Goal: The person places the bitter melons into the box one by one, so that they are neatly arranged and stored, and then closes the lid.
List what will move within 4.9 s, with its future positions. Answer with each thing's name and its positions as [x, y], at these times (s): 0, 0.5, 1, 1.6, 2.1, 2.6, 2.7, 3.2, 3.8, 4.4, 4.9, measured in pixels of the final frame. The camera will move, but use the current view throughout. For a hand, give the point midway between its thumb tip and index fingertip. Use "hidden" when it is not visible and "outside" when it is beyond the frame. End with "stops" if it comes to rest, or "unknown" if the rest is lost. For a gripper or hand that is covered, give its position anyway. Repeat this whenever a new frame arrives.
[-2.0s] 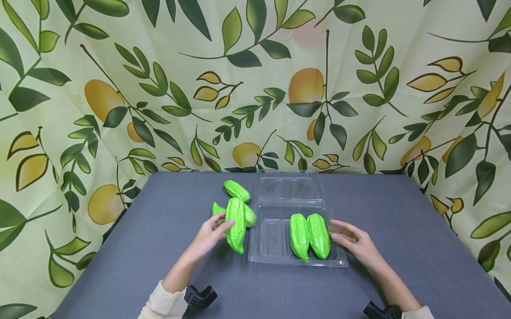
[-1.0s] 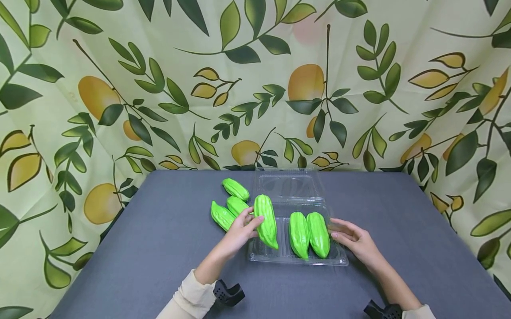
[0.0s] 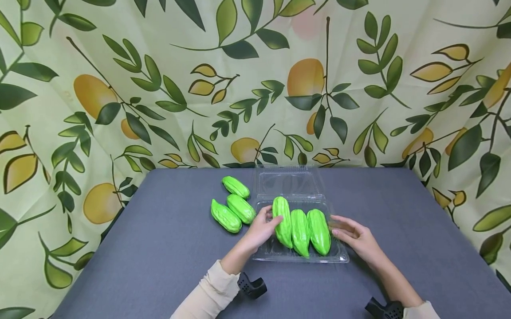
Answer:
green bitter melon: [226, 217] [226, 217] [226, 217] [226, 217] [226, 217] [226, 217] [226, 217] [226, 217] [225, 222] [223, 229] [223, 230]
left hand: [280, 213] [281, 214] [281, 218] [280, 217] [279, 214] [262, 218] [256, 218] [235, 216] [230, 221] [228, 227] [227, 228]

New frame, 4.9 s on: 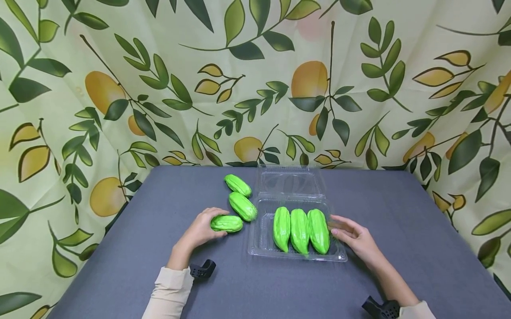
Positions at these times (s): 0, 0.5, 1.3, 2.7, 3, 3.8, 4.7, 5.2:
green bitter melon: [227, 223] [227, 220] [231, 215] [240, 215] [241, 214] [247, 210] [260, 212] [265, 216]
left hand: [229, 225] [230, 222] [234, 217] [242, 210] [243, 209] [245, 203] [257, 204] [261, 207]

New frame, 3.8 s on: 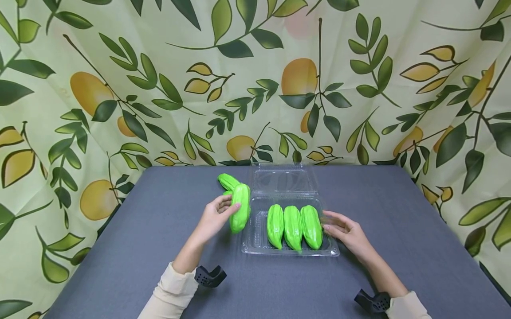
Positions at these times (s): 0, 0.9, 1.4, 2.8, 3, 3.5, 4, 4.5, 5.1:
green bitter melon: [240, 208] [253, 211] [258, 214] [260, 219] [259, 220] [259, 223] stops
left hand: [238, 202] [250, 202] [254, 206] [261, 206] [259, 207] [259, 210] [258, 213] [248, 209] [236, 204]

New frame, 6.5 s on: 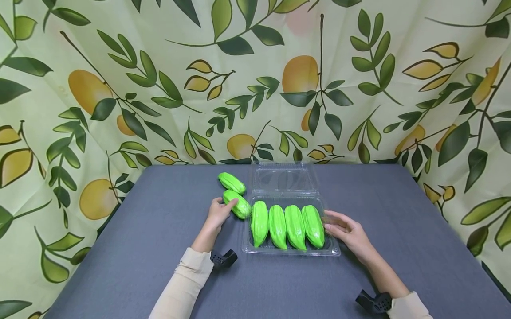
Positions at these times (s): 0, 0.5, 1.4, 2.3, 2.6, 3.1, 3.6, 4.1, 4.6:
green bitter melon: [237, 204] [237, 204] [236, 202] [231, 199] [230, 197] [229, 195] [231, 194] [237, 196] [245, 198]
left hand: [229, 199] [230, 200] [230, 200] [225, 197] [225, 195] [224, 192] [225, 192] [232, 193] [239, 195]

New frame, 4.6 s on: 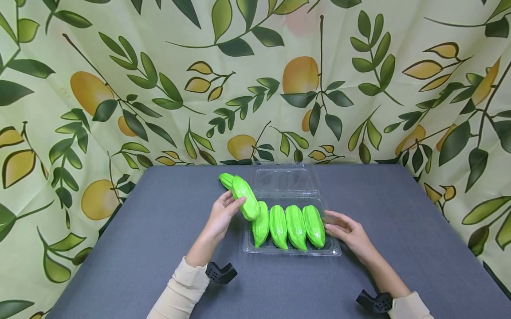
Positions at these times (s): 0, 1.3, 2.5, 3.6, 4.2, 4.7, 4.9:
green bitter melon: [245, 198] [264, 203] [285, 211] [298, 215] [302, 217] [303, 221] [304, 221]
left hand: [240, 195] [261, 200] [283, 207] [295, 209] [300, 211] stops

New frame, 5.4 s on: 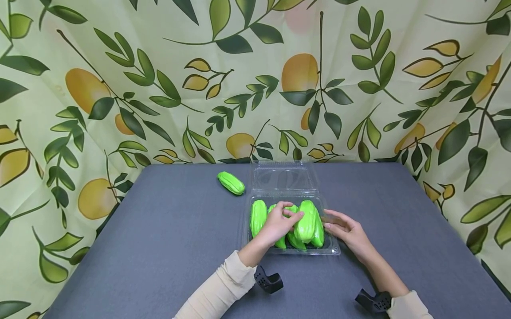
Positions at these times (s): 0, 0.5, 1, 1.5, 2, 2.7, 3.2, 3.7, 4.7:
left hand: [303, 212] [304, 215] [304, 216] [298, 214] [288, 204] [275, 198] [263, 193] [250, 190] [234, 188]

